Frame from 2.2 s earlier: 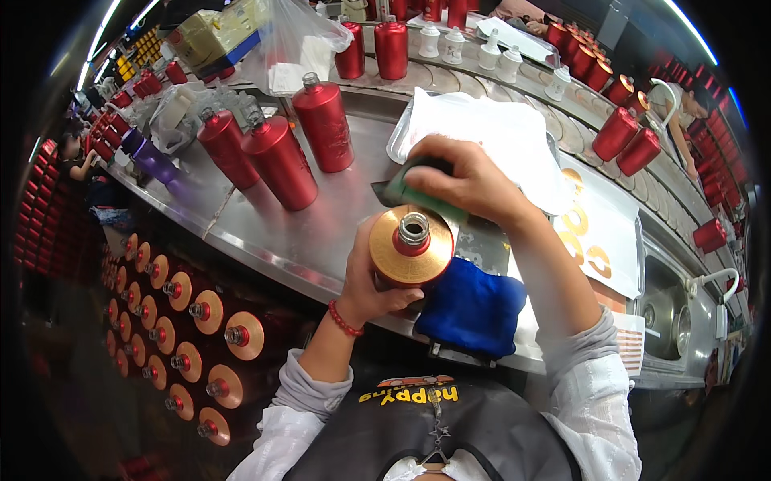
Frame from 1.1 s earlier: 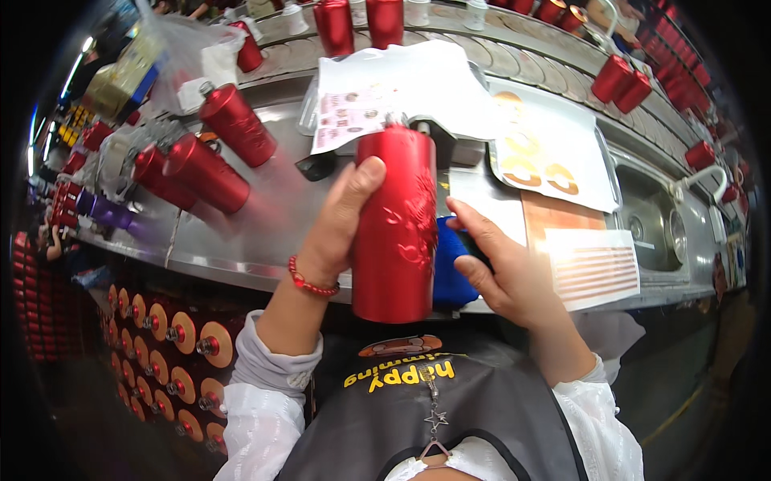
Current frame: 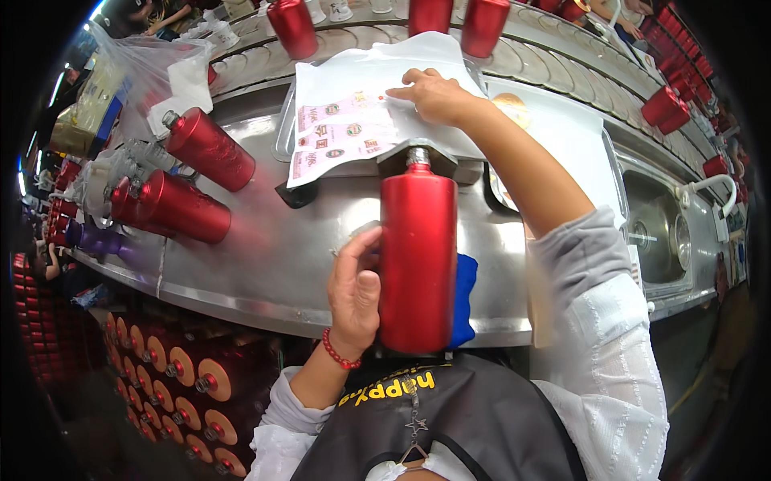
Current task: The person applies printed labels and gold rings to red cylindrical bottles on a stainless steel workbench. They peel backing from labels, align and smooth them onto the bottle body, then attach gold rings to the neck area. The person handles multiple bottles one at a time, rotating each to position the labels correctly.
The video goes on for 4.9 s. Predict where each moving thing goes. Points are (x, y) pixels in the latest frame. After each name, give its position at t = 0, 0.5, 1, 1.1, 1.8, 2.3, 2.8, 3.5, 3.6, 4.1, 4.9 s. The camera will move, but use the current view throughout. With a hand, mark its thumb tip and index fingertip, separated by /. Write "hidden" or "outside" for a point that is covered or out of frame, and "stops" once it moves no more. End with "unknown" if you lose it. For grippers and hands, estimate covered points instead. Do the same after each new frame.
single printed label decal: (347, 107) (340, 104) (424, 82) (431, 80) (469, 87) (454, 406) (462, 337) (425, 285) (424, 283) (425, 270) (424, 267)
left hand: (368, 278)/(375, 229) (376, 279)/(377, 238) (378, 279)/(377, 234) (377, 280)/(376, 235) (426, 335)/(377, 257) (424, 331)/(381, 253) (431, 283)/(419, 269) (389, 311)/(381, 302) (393, 304)/(381, 286) (424, 283)/(412, 216) (428, 301)/(421, 227)
right hand: (415, 102)/(394, 98) (426, 100)/(386, 93) (483, 92)/(474, 87) (483, 75)/(485, 70) (518, 71)/(528, 69) (470, 212)/(480, 186) (476, 250)/(504, 243) (422, 180)/(442, 176) (418, 184)/(438, 177) (432, 248)/(431, 194) (433, 279)/(429, 218)

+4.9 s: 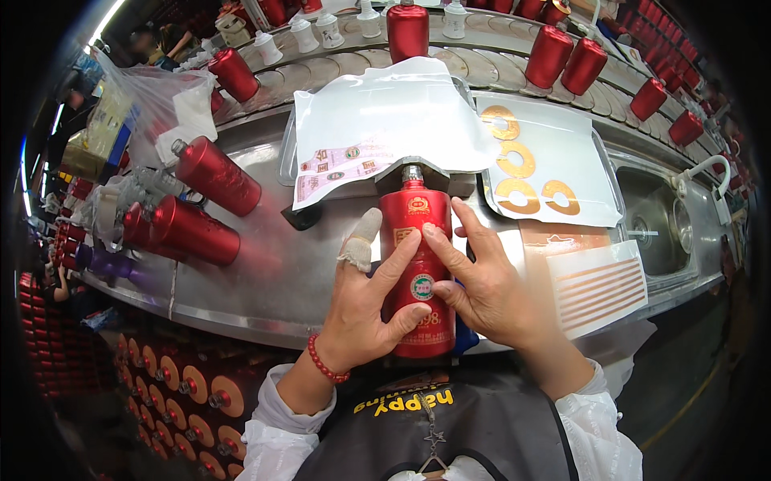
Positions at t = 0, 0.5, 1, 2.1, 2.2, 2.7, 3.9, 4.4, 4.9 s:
full sheet of pink labels: hidden hidden hidden hidden hidden hidden hidden (575, 345) (682, 281)
left hand: (430, 308)/(418, 238) (429, 328)/(416, 258) (408, 219)/(383, 187) (379, 268)/(373, 245) (378, 271)/(373, 249) (341, 283)/(358, 268) (352, 334)/(353, 319) (349, 346)/(349, 315) (501, 416)/(514, 378)
right hand: (434, 288)/(425, 230) (432, 314)/(421, 251) (436, 239)/(447, 184) (476, 247)/(476, 217) (481, 250)/(481, 220) (549, 361)/(537, 353) (557, 306)/(555, 293) (594, 402)/(595, 390) (664, 373)/(672, 351)

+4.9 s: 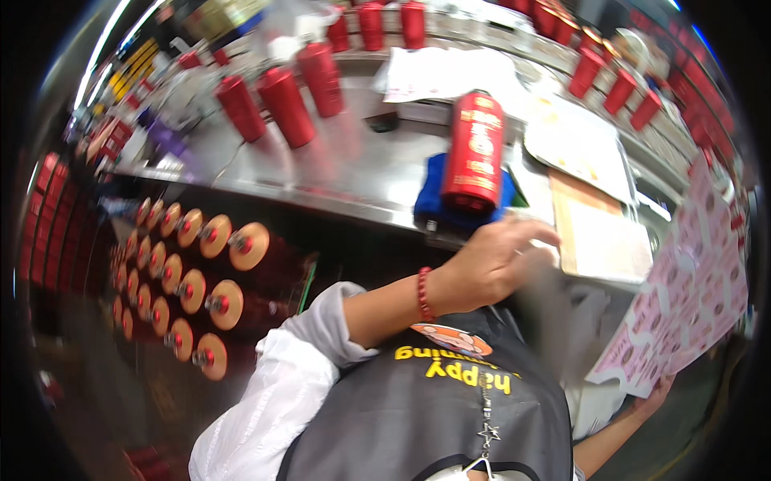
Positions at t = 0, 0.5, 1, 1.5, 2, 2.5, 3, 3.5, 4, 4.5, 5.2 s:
full sheet of pink labels: (684, 289) (371, 119) (114, 182) (151, 142) (233, 78) outside outside outside outside stops
left hand: (544, 258)/(550, 242) (241, 175)/(283, 154) (79, 263)/(88, 250) (99, 205)/(114, 188) (92, 153)/(132, 127) (131, 101)/(176, 90) (138, 107)/(180, 95) (130, 118)/(173, 106) (137, 125)/(185, 116) (141, 140)/(187, 130) (140, 152)/(180, 140)
right hand: (660, 378)/(668, 359) (560, 122)/(532, 102) (368, 5)/(367, 9) (296, 5)/(301, 12) (309, 20)/(288, 22) (557, 34)/(545, 28) (567, 33)/(562, 27) (550, 2)/outside (558, 5)/(554, 0) unknown

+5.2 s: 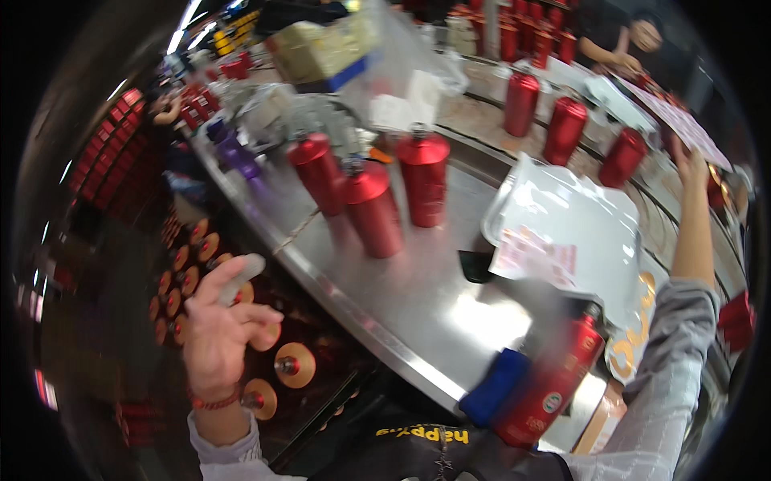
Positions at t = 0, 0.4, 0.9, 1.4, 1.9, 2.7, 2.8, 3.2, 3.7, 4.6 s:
green plastic scraper: (569, 391) (569, 391) (569, 391) (569, 391) (572, 382) (576, 366) (576, 365) (585, 383) (577, 417) hidden
left hand: (183, 295)/(237, 257) (179, 294)/(220, 258) (183, 291)/(221, 257) (189, 297)/(232, 262) (270, 403)/(317, 327) (522, 395)/(533, 343) (531, 400)/(539, 333) (533, 414)/(540, 333) (524, 414)/(539, 328) (521, 427)/(541, 327)
right hand: (692, 140)/(691, 127) (689, 139)/(689, 129) (682, 135)/(683, 128) (673, 123)/(671, 118) (575, 82)/(570, 83) (563, 395)/(570, 370) (563, 393)/(571, 368) (588, 395)/(600, 376) (573, 417)/(584, 393) (527, 427)/(580, 376)

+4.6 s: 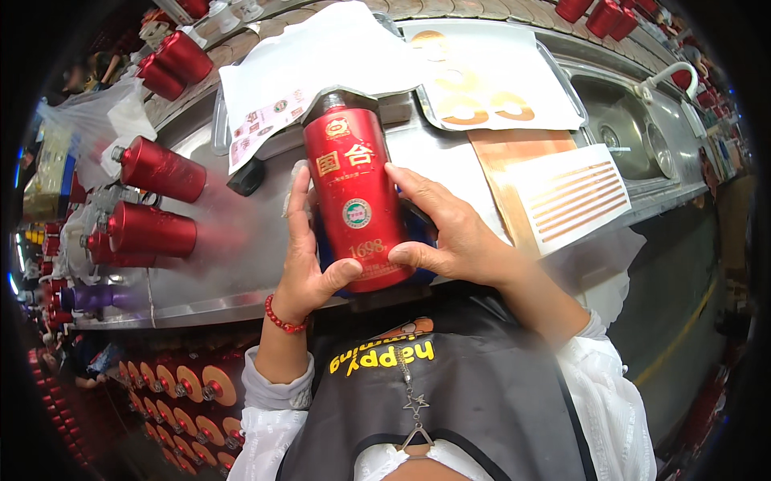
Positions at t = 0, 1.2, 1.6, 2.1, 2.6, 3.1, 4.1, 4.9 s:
single printed label decal: (354, 202) (372, 201) (370, 207) (369, 211) (371, 200) (369, 206) (361, 213) (364, 206)
left hand: (357, 269)/(303, 166) (355, 267)/(313, 183) (360, 279)/(307, 188) (359, 280)/(307, 187) (366, 212)/(348, 147) (369, 216)/(344, 148) (319, 208)/(305, 148) (316, 151)/(319, 126)
right hand: (391, 258)/(391, 163) (413, 253)/(414, 175) (410, 268)/(407, 182) (412, 267)/(406, 179) (398, 191)/(386, 144) (387, 195)/(377, 136) outside (380, 156)/(366, 117)

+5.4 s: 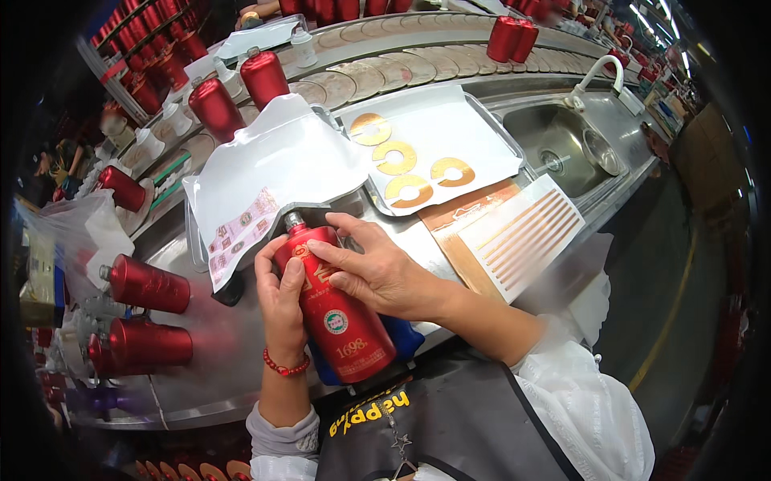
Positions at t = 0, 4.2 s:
dark green plastic scraper: (229, 292) (267, 300)
left hand: (291, 260)/(287, 239) (240, 295)/(265, 283)
right hand: (332, 281)/(312, 248) (356, 249)/(355, 236)

